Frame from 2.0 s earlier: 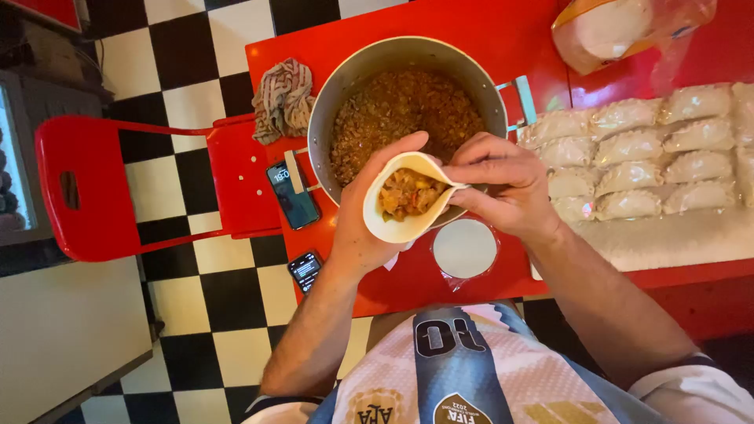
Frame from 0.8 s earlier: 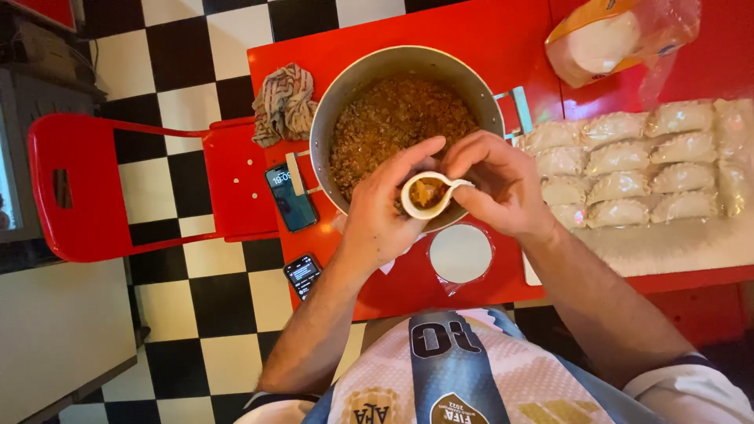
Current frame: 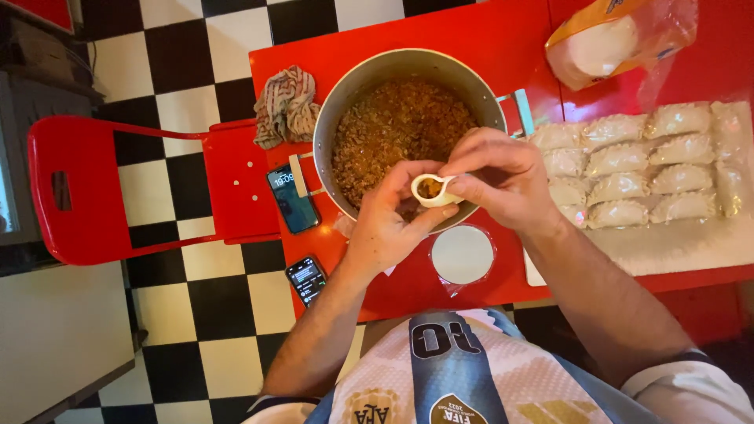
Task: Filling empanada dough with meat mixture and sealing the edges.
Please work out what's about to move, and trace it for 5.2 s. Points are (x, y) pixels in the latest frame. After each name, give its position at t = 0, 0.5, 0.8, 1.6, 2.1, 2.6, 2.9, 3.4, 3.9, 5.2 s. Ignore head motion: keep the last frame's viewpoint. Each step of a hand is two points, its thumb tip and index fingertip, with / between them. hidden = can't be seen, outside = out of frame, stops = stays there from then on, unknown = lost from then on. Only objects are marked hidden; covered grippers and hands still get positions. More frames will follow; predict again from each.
meat-filled empanada: (435, 191) (439, 190) (439, 188) (437, 188) (403, 147) (394, 138) (388, 137) (388, 138) (394, 138) (401, 151)
left hand: (453, 210)/(439, 170) (452, 212)/(441, 172) (450, 208)/(440, 171) (445, 202)/(437, 164) (405, 151)/(401, 129) (390, 140)/(393, 126) (396, 144)/(381, 123) (390, 142)/(383, 127) (408, 149)/(392, 124) (408, 159)/(402, 135)
right hand: (453, 186)/(452, 178) (452, 183)/(448, 171) (451, 177)/(444, 169) (425, 171)/(423, 163) (438, 174)/(459, 128) (434, 203)/(411, 197) (418, 185)/(428, 175) (436, 194)/(435, 185) (427, 188)/(440, 176) (437, 209)/(451, 171)

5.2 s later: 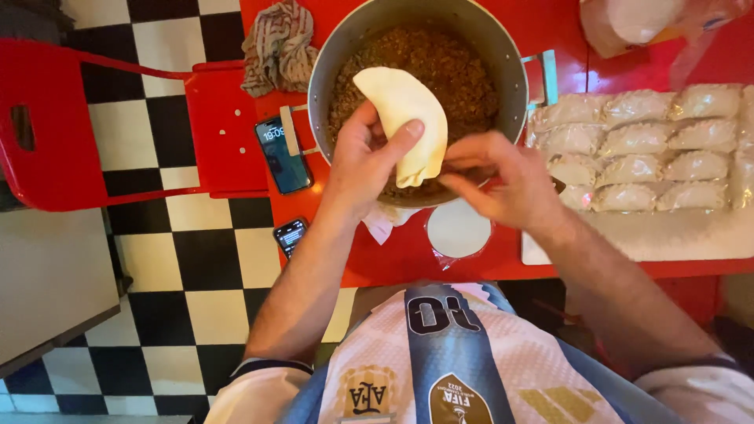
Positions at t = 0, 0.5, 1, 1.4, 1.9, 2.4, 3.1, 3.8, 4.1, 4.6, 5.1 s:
meat-filled empanada: (409, 118) (412, 122) (412, 128) (417, 129) (421, 134) (435, 140) (421, 144) (419, 145) (422, 147) (425, 144) (420, 153)
left hand: (417, 127)/(411, 99) (423, 135)/(414, 102) (418, 136)/(421, 121) (422, 140)/(425, 117) (427, 149)/(429, 124) (439, 164)/(431, 126) (422, 154)/(431, 139) (419, 140)/(432, 136) (420, 139)/(438, 141) (430, 152)/(432, 137) (423, 154)/(431, 146)
right hand: (443, 185)/(462, 144) (435, 174)/(435, 156) (446, 185)/(439, 160) (439, 180)/(434, 164) (448, 190)/(463, 149) (443, 169)/(471, 155) (453, 179)/(448, 163) (452, 179)/(453, 137) (456, 174)/(450, 159) (446, 177)/(440, 163) (458, 182)/(472, 150)

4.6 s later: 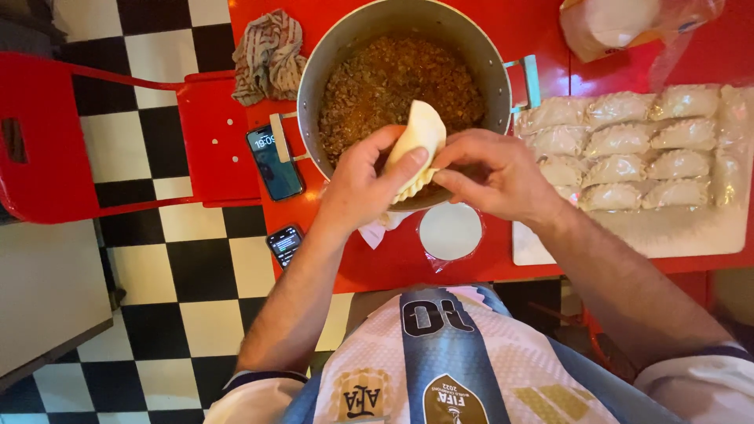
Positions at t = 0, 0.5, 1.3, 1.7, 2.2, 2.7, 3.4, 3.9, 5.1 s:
meat-filled empanada: (417, 150) (412, 158) (425, 153) (415, 166) (418, 159) (405, 172) (411, 182) (410, 197) (414, 206)
left hand: (422, 157)/(424, 142) (415, 160)/(423, 151) (431, 172)/(425, 143) (414, 160)/(428, 160) (427, 171)/(419, 150) (408, 173)/(416, 173) (417, 192)/(411, 182) (420, 195)/(431, 202) (422, 212)/(418, 205)
right hand: (439, 182)/(432, 168) (451, 187)/(463, 154) (444, 175)/(447, 163) (453, 186)/(469, 146) (442, 176)/(444, 163) (447, 187)/(453, 157) (441, 178)/(460, 158) (453, 198)/(443, 182) (448, 184)/(460, 159)

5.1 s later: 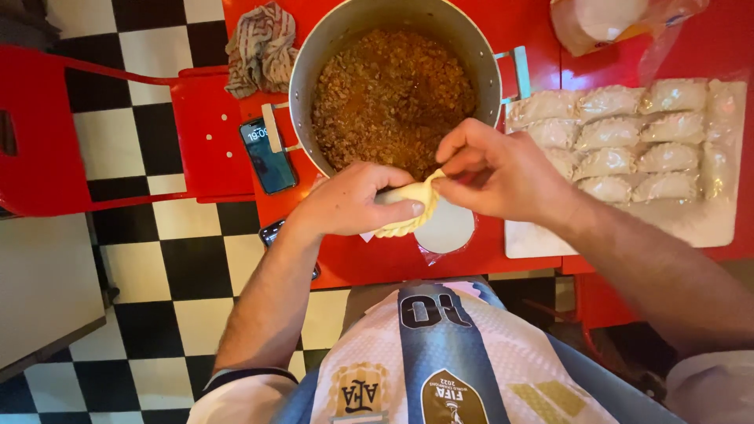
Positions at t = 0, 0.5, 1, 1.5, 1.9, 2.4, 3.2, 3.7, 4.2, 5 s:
meat-filled empanada: (410, 205) (409, 223) (413, 204) (423, 222) (455, 204) (451, 216) (528, 254) (534, 264) (533, 260) (529, 256)
round dough disc: (445, 225) (445, 225) (445, 225) (445, 225) (445, 225) (445, 225) (445, 225) (445, 225) (445, 225) (505, 189)
left hand: (417, 211)/(414, 204) (419, 227)/(425, 226) (425, 208)/(416, 199) (438, 220)/(433, 215) (462, 207)/(466, 188) (459, 234)/(436, 204) (435, 204)/(428, 174) (460, 187)/(463, 178) (433, 195)/(441, 191) (432, 199)/(446, 196)
right hand: (444, 183)/(455, 158) (471, 202)/(452, 197) (444, 179)/(432, 139) (449, 193)/(443, 193) (455, 232)/(450, 171) (444, 239)/(437, 216) (515, 263)/(516, 239) (522, 274)/(525, 251) (521, 268)/(524, 245) (519, 266)/(520, 241)

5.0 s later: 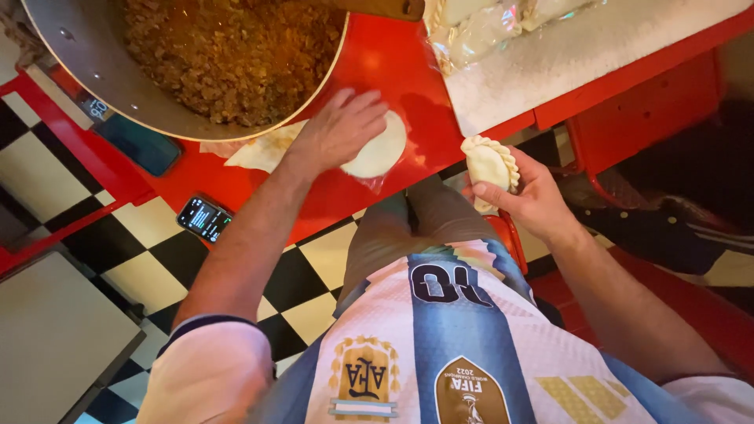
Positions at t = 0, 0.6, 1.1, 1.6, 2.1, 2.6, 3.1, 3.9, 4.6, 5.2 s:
meat-filled empanada: (489, 171) (402, 132) (402, 128) (399, 122) (412, 122) (491, 162) (539, 151) (416, 139) (409, 114) (409, 114)
round dough disc: (373, 141) (351, 162) (325, 193) stops
clear plastic separator sheet: (375, 146) (363, 162) (369, 173) (379, 191) (332, 229) (396, 188) (389, 127) (435, 89) (448, 92) (414, 132)
left hand: (364, 131)/(379, 122) (354, 145)/(368, 136) (363, 173)/(371, 165) (397, 204)/(398, 193) (353, 207)/(349, 199) (408, 180)/(398, 179) (397, 145)/(396, 118) (424, 80)/(434, 65) (431, 112)/(433, 70) (377, 163)/(384, 150)
right hand: (478, 187)/(476, 154) (399, 131)/(383, 113) (395, 131)/(386, 114) (392, 127)/(379, 109) (414, 122)/(400, 103) (479, 164)/(477, 133) (526, 155)/(524, 125) (429, 145)/(411, 122) (460, 103)/(451, 55) (457, 147)/(452, 139)

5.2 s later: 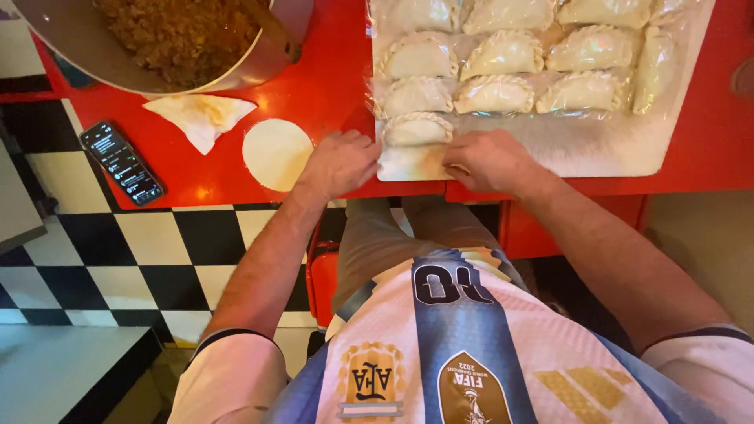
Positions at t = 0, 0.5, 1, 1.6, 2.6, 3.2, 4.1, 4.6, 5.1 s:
round dough disc: (278, 154) (267, 150) (279, 153) (297, 134) (308, 125) (309, 126) (288, 122) (226, 146) (264, 141)
clear plastic separator sheet: (415, 134) (373, 117) stops
clear plastic separator sheet: hidden (282, 150) (301, 156) (317, 141) (330, 130) (332, 128) (350, 110) (353, 118) hidden
left hand: (368, 162)/(378, 152) (285, 146)/(256, 114) (283, 125)/(275, 121) (286, 119)/(282, 119) (342, 122)/(338, 117) (355, 135)/(345, 118) (275, 129)/(287, 126) (216, 137)/(229, 134) (269, 142)/(265, 113)
right hand: (449, 172)/(446, 164) (402, 168)/(397, 156) (328, 148)/(331, 129) (352, 136)/(362, 134) (358, 125)/(358, 125) (356, 119)/(354, 123) (380, 101)/(378, 108) (382, 105)/(393, 87) (322, 131)/(313, 103)

